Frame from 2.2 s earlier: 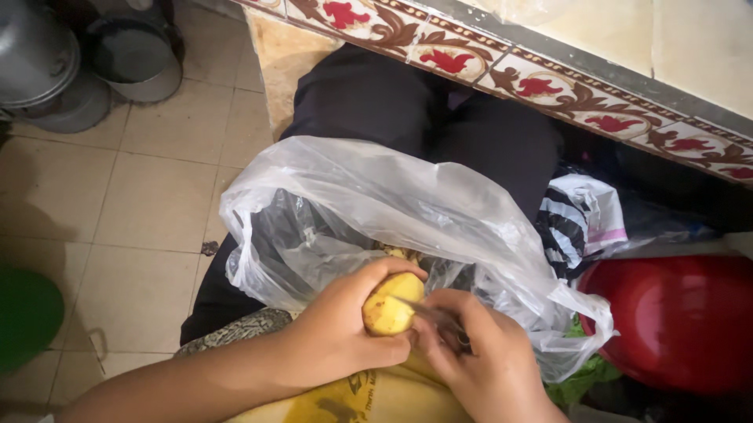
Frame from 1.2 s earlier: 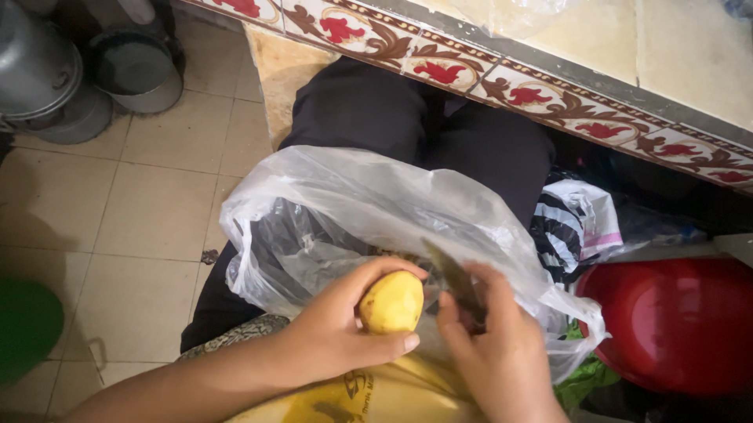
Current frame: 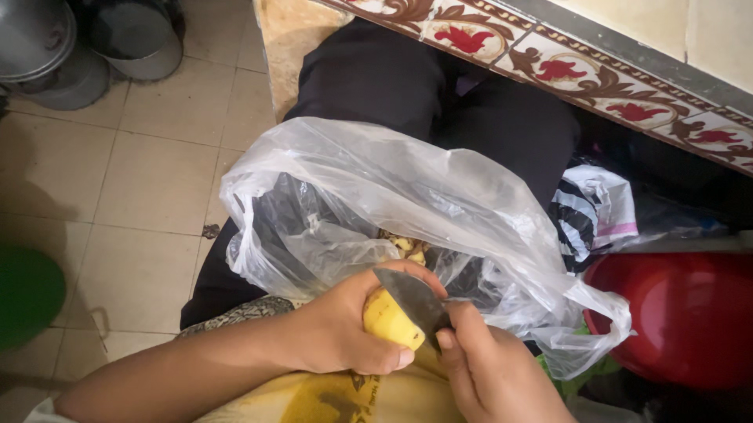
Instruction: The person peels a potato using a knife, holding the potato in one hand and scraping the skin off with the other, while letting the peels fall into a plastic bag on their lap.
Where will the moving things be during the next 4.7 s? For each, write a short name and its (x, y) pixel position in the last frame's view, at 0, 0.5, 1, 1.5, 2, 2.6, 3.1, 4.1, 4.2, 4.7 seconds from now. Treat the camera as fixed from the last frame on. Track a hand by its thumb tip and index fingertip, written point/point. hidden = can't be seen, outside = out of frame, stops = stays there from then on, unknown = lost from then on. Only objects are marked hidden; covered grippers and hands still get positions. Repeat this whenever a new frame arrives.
yellow partly peeled potato: (392, 320) (395, 311) (394, 275) (394, 278) (387, 285) (395, 279) (399, 287) (385, 274) (382, 276) (387, 281)
kitchen knife: (418, 302) (416, 300) (419, 322) (405, 327) (399, 329) (408, 320) (464, 305) (396, 326) (387, 326) (381, 331)
left hand: (407, 360)/(440, 296) (409, 357)/(440, 287) (376, 287)/(412, 242) (370, 251)/(416, 251) (364, 255)/(407, 262) (373, 251)/(415, 255) (386, 242)/(425, 253) (368, 245)/(411, 250) (361, 242)/(405, 253) (371, 244)/(404, 259)
right hand: (441, 341)/(446, 319) (442, 345)/(447, 320) (450, 346)/(449, 294) (423, 348)/(444, 313) (413, 354)/(442, 317) (423, 342)/(455, 313) (437, 323)/(460, 289) (405, 348)/(432, 312) (396, 348)/(427, 313) (392, 351)/(424, 324)

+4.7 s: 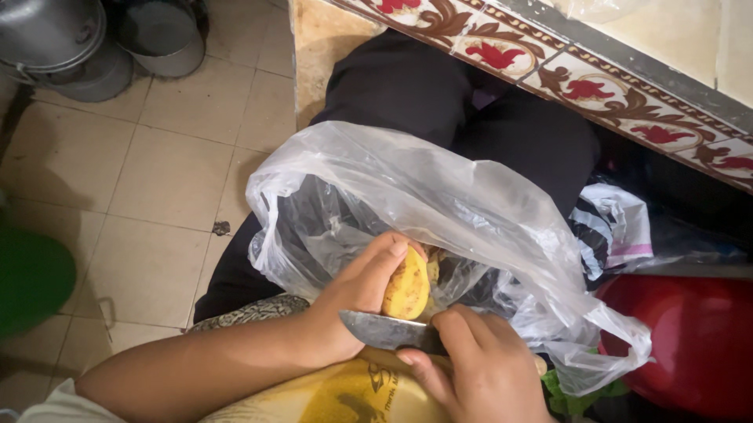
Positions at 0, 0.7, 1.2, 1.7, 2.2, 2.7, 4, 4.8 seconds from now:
yellow partly peeled potato: (406, 284) (407, 281) (410, 286) (407, 290) (406, 290) (407, 287) (427, 309) (405, 295)
kitchen knife: (397, 334) (396, 328) (392, 332) (395, 336) (393, 340) (400, 333) (412, 355) (476, 323)
left hand: (392, 247)/(423, 264) (405, 277)/(419, 255) (396, 256)/(421, 265) (391, 256)/(423, 264) (391, 255)/(424, 264) (389, 254)/(423, 264) (420, 291)/(442, 308) (398, 254)/(430, 277)
right hand: (407, 354)/(440, 329) (406, 352)/(440, 329) (402, 356)/(442, 334) (406, 361)/(443, 334) (404, 364)/(439, 333) (411, 358)/(444, 329) (428, 379)/(445, 330) (508, 289)/(448, 323)

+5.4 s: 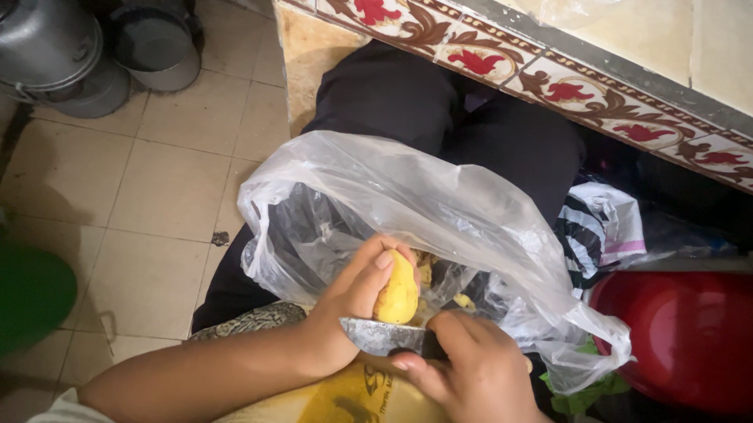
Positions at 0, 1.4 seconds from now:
kitchen knife: (394, 338) (410, 347)
right hand: (395, 362)/(436, 337) (414, 365)/(451, 340)

